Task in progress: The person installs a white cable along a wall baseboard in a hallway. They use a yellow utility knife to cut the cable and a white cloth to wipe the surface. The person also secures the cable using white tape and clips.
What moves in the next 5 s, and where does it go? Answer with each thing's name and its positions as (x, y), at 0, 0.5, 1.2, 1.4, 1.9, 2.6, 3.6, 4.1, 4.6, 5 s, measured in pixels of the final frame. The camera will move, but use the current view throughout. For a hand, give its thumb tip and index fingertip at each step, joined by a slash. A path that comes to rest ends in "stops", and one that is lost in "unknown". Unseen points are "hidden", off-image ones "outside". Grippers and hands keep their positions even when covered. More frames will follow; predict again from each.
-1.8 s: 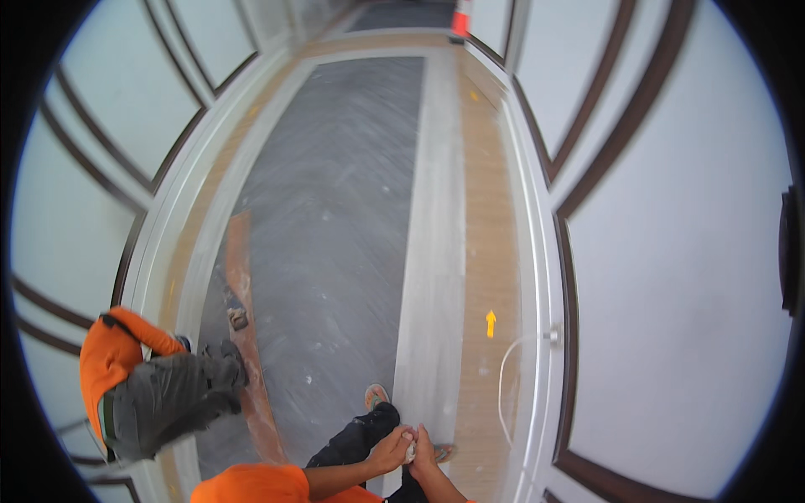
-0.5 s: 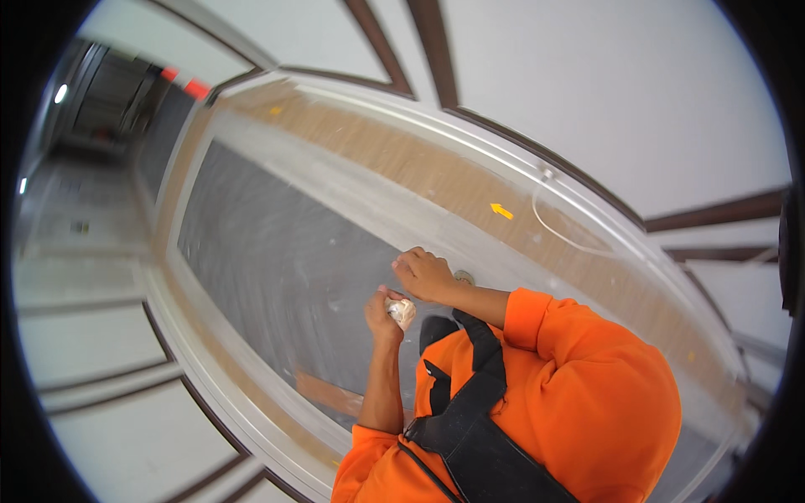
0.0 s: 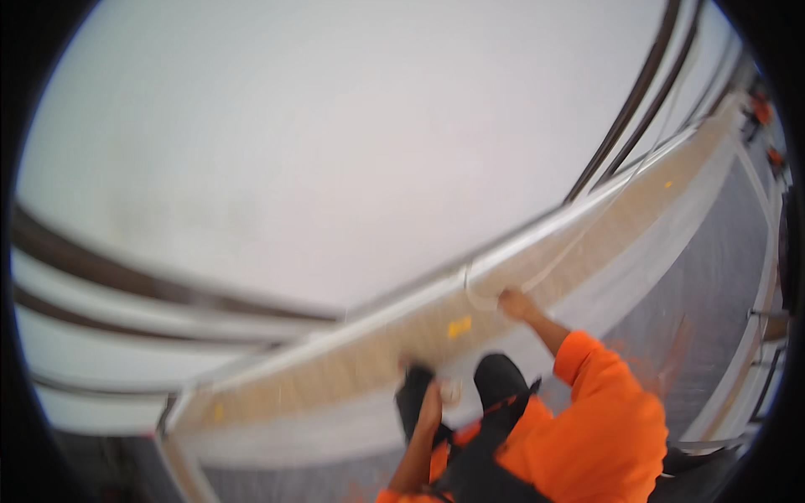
crumpled ball of masking tape: (448, 392) (501, 496) hidden hidden hidden hidden hidden hidden hidden hidden
left hand: (433, 382)/(444, 381) outside/(502, 500) unknown
right hand: (494, 296)/(498, 297) outside unknown

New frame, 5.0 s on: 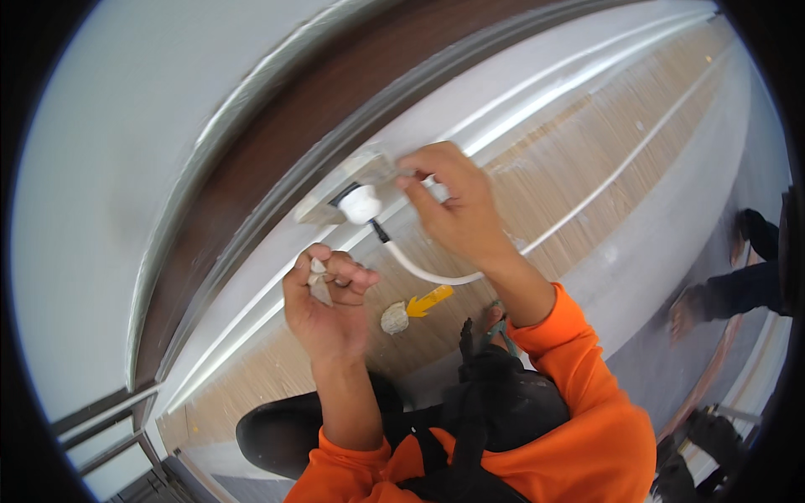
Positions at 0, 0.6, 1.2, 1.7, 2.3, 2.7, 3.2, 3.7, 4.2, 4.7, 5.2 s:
small wad of masking tape scraps: (317, 270) hidden hidden hidden hidden hidden hidden hidden (125, 79) stops
left hand: (303, 262)/(320, 256) (187, 154)/(190, 154) (182, 149)/(178, 150) (197, 138)/(198, 147) (172, 103)/(174, 104) (166, 78)/(169, 80) (152, 78)/(153, 78) (140, 76)/(141, 76) (127, 76)/(128, 76) stops
right hand: (407, 179)/(407, 162) (218, 106)/(221, 100) (201, 143)/(199, 139) (205, 151)/(205, 155) (196, 84)/(202, 88) (200, 66)/(203, 64) (160, 62)/(162, 65) (153, 58)/(154, 60) (134, 64)/(131, 62) (128, 75)/(129, 72) (145, 48)/(145, 49)

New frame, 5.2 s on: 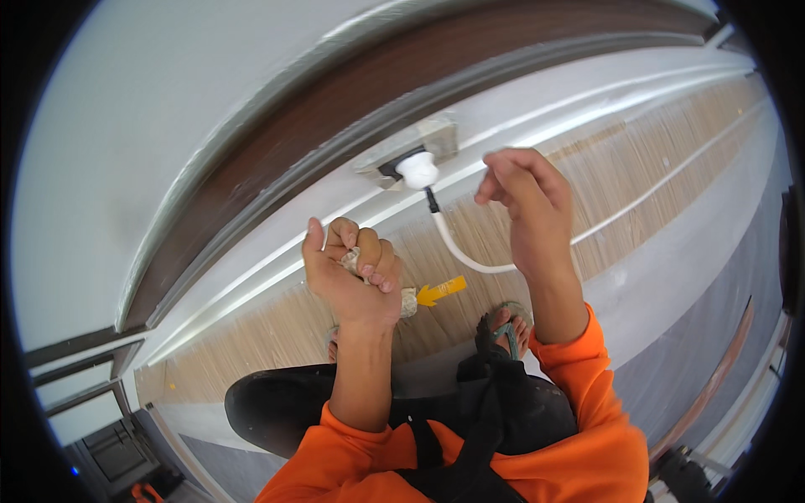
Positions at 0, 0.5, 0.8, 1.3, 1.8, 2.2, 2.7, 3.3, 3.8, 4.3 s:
small wad of masking tape scraps: (353, 262) (399, 230) hidden hidden hidden hidden hidden hidden hidden hidden
torn masking tape strip: (409, 145) (409, 145) (409, 145) (409, 145) (409, 145) (409, 145) (385, 172) (400, 194) (452, 189) (462, 177)
left hand: (318, 216)/(352, 245) (390, 182)/(403, 189) (392, 182)/(400, 196) (387, 171)/(395, 184) (378, 184)/(381, 187) (379, 173)/(381, 183) (379, 189)/(385, 198) (388, 221)/(392, 230) (451, 217)/(454, 229) (443, 227)/(458, 235)
right hand: (501, 165)/(488, 162) (497, 163)/(485, 164) (495, 163)/(483, 164) (489, 162)/(478, 164) (491, 164)/(480, 165) (485, 164)/(474, 166) (487, 164)/(475, 167) (482, 170)/(472, 171) (458, 168)/(445, 172) (457, 177)/(453, 196)

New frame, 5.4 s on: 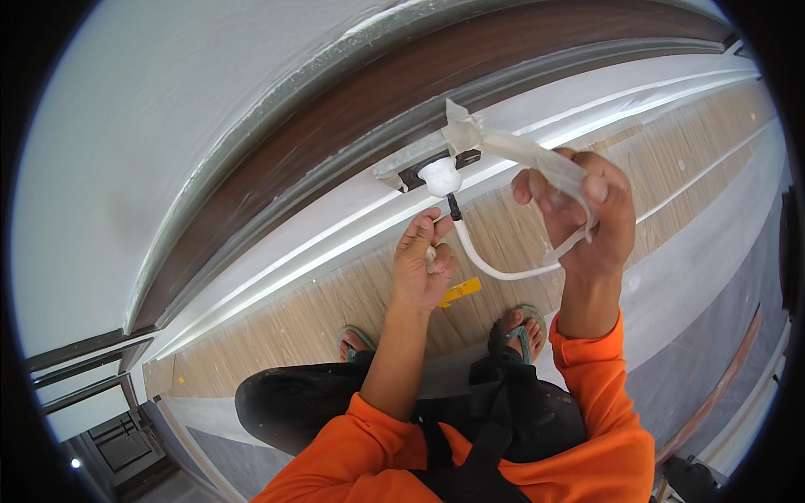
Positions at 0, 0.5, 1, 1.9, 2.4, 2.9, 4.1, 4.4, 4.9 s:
crumpled ball of masking tape: (442, 300) (442, 300) (442, 300) (442, 300) (442, 279) hidden hidden hidden hidden
small wad of masking tape scraps: (430, 255) (420, 289) hidden hidden hidden hidden hidden hidden hidden
torn masking tape strip: (522, 151) (484, 180) (403, 267) hidden hidden hidden hidden hidden hidden
left hand: (419, 217)/(436, 217) (346, 245)/(462, 239) (347, 212)/(383, 238) (384, 282)/(415, 275) (410, 280)/(442, 279) (402, 291)/(397, 291) (240, 489)/(311, 491) unknown
right hand: (599, 183)/(572, 210) (521, 307)/(530, 301) (407, 419)/(420, 396) (394, 338)/(390, 304) (439, 268)/(443, 271) (450, 278)/(452, 271) outside unknown

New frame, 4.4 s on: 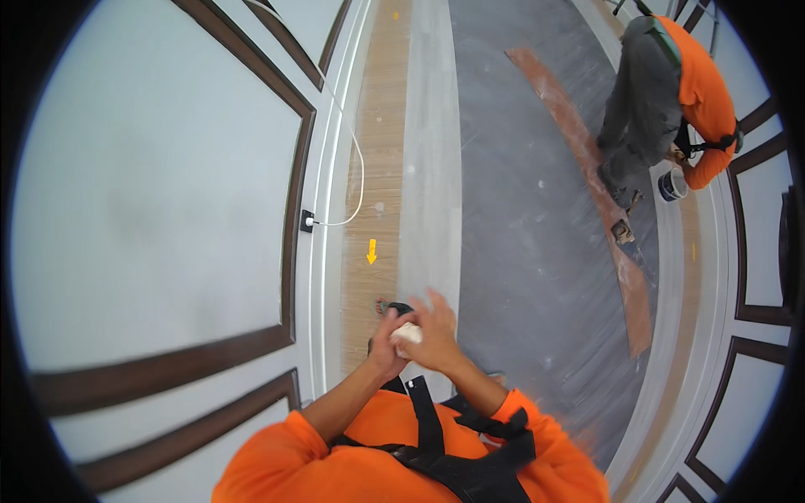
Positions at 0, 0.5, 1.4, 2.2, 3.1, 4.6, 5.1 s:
crumpled ball of masking tape: (406, 336) (629, 470) (682, 469) (712, 385) (675, 394) (678, 391) (683, 398)
long masking tape strip: hidden hidden (690, 356) (690, 356) (677, 353) (680, 370) (670, 394)
left hand: (389, 311)/(422, 315) (633, 450)/(621, 453) (687, 460)/(682, 446) (699, 393)/(693, 385) (695, 311)/(694, 302) (678, 390)/(678, 388) (680, 404)/(679, 405)
right hand: (394, 343)/(415, 301) (630, 458)/(628, 435) (671, 469)/(669, 463) (705, 378)/(701, 379) (669, 393)/(663, 392) (668, 391)/(670, 389) (674, 390)/(677, 388)

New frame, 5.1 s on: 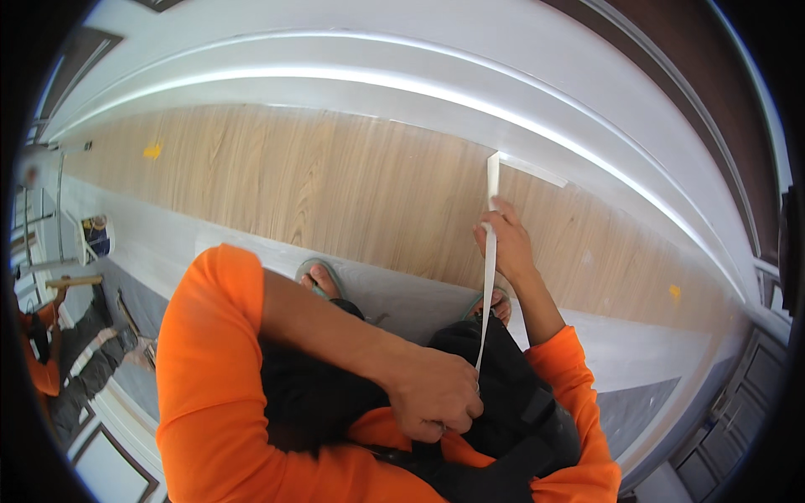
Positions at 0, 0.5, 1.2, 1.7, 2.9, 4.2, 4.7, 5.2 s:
crumpled ball of masking tape: (478, 310) (465, 403) (471, 243) (490, 243) hidden hidden hidden hidden
long masking tape strip: (491, 245) (474, 300) hidden hidden hidden hidden hidden hidden
left hand: (432, 428)/(440, 419) (468, 257)/(475, 251) (501, 203)/(487, 213) (496, 246)/(502, 221) unknown
right hand: (482, 234)/(483, 220) (466, 400)/(463, 387) (565, 197)/(531, 183) (510, 214)/(485, 204) unknown

